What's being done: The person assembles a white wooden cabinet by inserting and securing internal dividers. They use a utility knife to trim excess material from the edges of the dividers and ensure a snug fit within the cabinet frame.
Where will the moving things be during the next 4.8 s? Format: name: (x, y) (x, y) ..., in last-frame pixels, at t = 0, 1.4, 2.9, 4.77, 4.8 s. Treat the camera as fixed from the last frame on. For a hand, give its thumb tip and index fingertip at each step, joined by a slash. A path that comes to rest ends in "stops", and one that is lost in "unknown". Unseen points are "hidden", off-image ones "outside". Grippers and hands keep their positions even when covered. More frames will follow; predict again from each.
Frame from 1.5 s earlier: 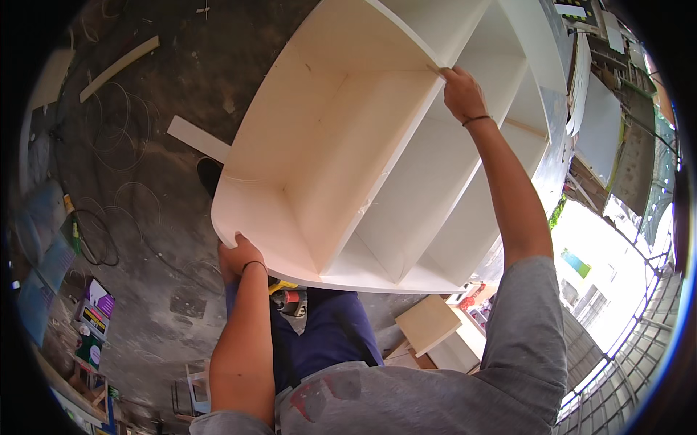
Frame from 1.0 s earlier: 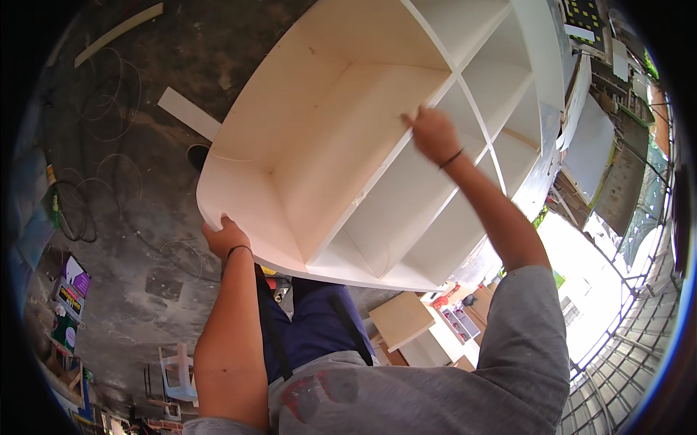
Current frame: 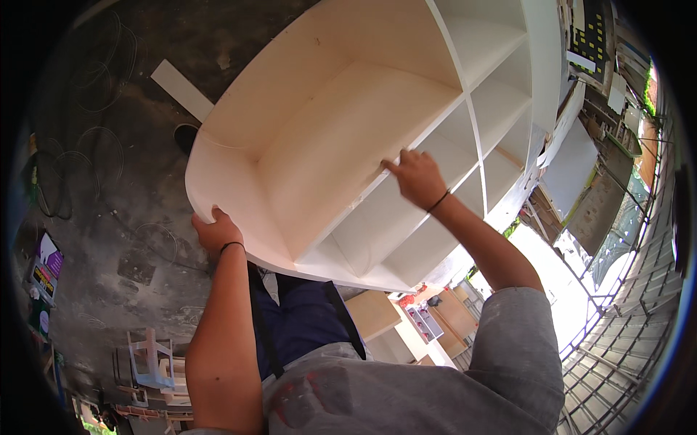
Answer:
metal utility knife blade: (386, 165) (439, 110) (410, 131) (416, 123) (422, 117)
right hand: (401, 170)/(383, 163) (450, 121)/(437, 109) (433, 133)/(415, 127) (437, 128)/(420, 120) (440, 124)/(423, 116)

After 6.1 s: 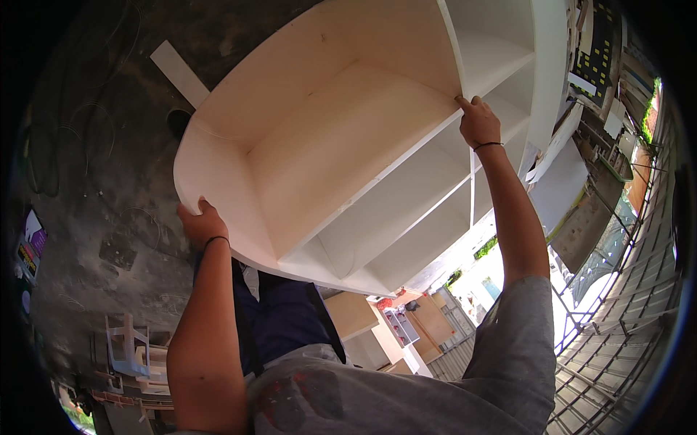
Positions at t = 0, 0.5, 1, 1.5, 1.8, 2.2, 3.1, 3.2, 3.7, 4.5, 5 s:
metal utility knife blade: (458, 100) (458, 100) (423, 124) (446, 108) (388, 150) (448, 108) (429, 118) (382, 155) (400, 142) (292, 230) (378, 150)
right hand: (468, 114)/(456, 101) (468, 114)/(455, 102) (441, 132)/(425, 125) (457, 117)/(444, 109) (410, 159)/(393, 149) (462, 121)/(446, 108) (443, 129)/(429, 118) (400, 165)/(382, 154) (410, 155)/(398, 141) (310, 242)/(294, 229) (389, 165)/(378, 148)

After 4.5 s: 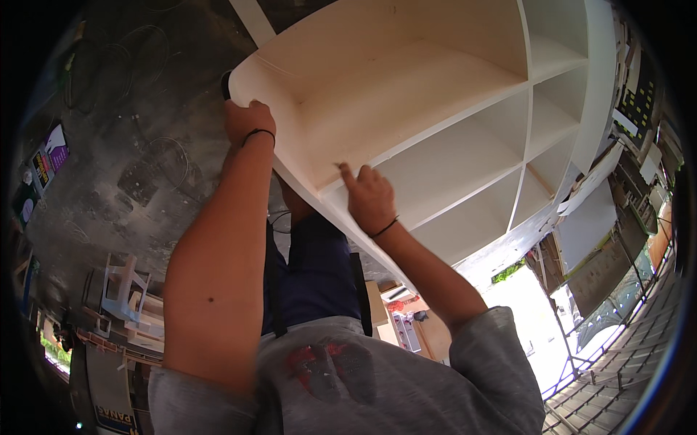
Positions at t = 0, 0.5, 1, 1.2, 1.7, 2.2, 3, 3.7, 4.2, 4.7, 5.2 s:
metal utility knife blade: (341, 166) (445, 105) (484, 97) (384, 137) (442, 112) (460, 106) (344, 164) (391, 149) (420, 201) (374, 182) (338, 170)
left hand: (254, 102)/(237, 106) (255, 101)/(238, 105) (258, 104)/(243, 107) (258, 106)/(243, 111) (257, 108)/(242, 112) (258, 105)/(242, 108) (254, 105)/(238, 109) (257, 104)/(238, 106) (399, 158)/(391, 130) (323, 212)/(325, 191) (260, 83)/(240, 78)
right hand: (357, 185)/(343, 165) (454, 122)/(446, 102) (492, 116)/(483, 97) (399, 154)/(386, 137) (453, 125)/(441, 111) (470, 118)/(459, 105) (347, 169)/(349, 171) (396, 165)/(394, 150) (409, 207)/(416, 192) (377, 200)/(377, 179) (352, 196)/(342, 172)

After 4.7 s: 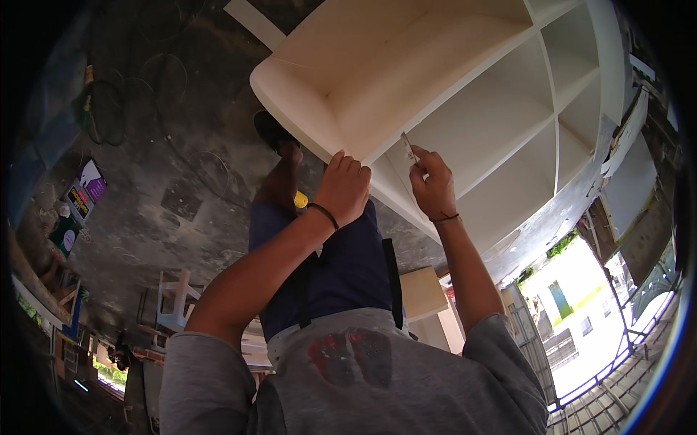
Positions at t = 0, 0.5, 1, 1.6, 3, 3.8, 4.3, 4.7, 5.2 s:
metal utility knife blade: (411, 151) (373, 146) (369, 157) (370, 154) (398, 126) (394, 129) (405, 128) (404, 129) (377, 154)
left hand: (365, 189)/(364, 169) (281, 77)/(260, 77) (288, 83)/(273, 78) stops
right hand: (416, 169)/(413, 148) (391, 169)/(377, 147) (384, 178)/(370, 158) (388, 171)/(377, 151) (405, 158)/(397, 135) (404, 152)/(398, 130) (417, 150)/(409, 128) (414, 149)/(408, 126) (386, 177)/(378, 157)

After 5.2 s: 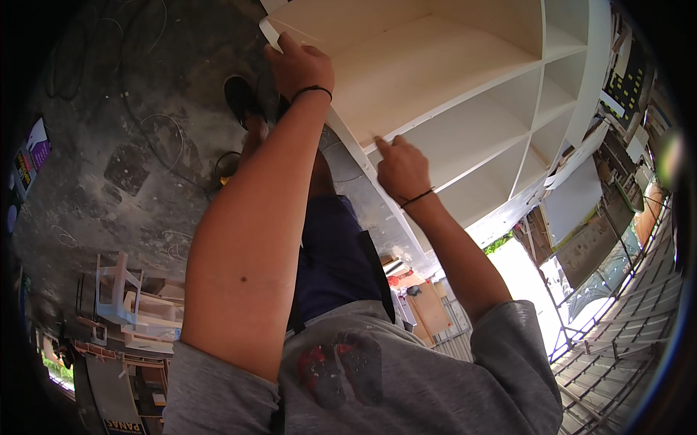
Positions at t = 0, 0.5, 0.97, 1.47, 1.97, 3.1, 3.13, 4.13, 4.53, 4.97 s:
metal utility knife blade: (376, 138) (363, 147) (428, 99) (455, 87) (441, 92) (422, 171) (423, 173) (386, 119) (469, 113) (404, 207)
left hand: (304, 47)/(285, 37) (303, 47)/(284, 39) (302, 47)/(283, 38) (300, 47)/(282, 38) (298, 48)/(280, 38) (386, 202)/(377, 201) (384, 206)/(376, 203) (340, 142)/(347, 131) (377, 142)/(382, 112) (417, 87)/(428, 64)
right hand: (383, 163)/(376, 141) (376, 165)/(367, 149) (435, 122)/(427, 102) (457, 107)/(447, 89) (440, 109)/(431, 99) (423, 173)/(418, 163) (424, 172)/(420, 163) (397, 128)/(400, 126) (471, 123)/(466, 123) (407, 204)/(404, 199)

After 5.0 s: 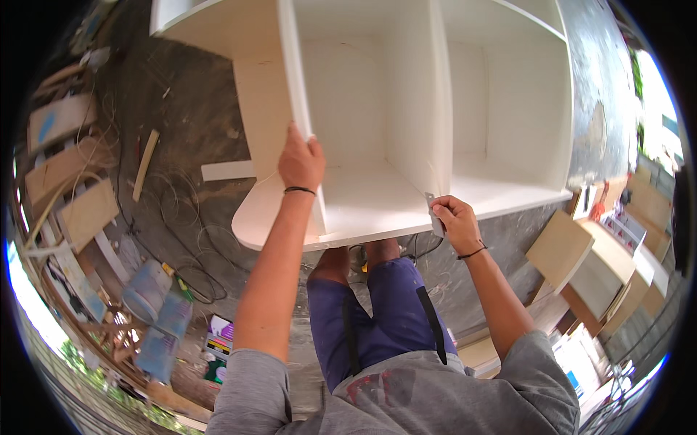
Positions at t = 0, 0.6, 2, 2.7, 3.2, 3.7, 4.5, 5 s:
metal utility knife blade: (435, 214) (497, 192) (459, 214) (451, 215) stops
thin white edge banding offcut: (429, 174) (429, 174) (416, 163) (392, 181) stops
left hand: (311, 142)/(291, 124) (345, 204)/(320, 180) (422, 170)/(424, 171) (408, 190)/(410, 189) (406, 193)/(407, 192) stops
right hand: (434, 209)/(429, 207) (494, 199)/(492, 197) (466, 229)/(464, 213) (461, 225)/(455, 213) (459, 224)/(453, 216) stops

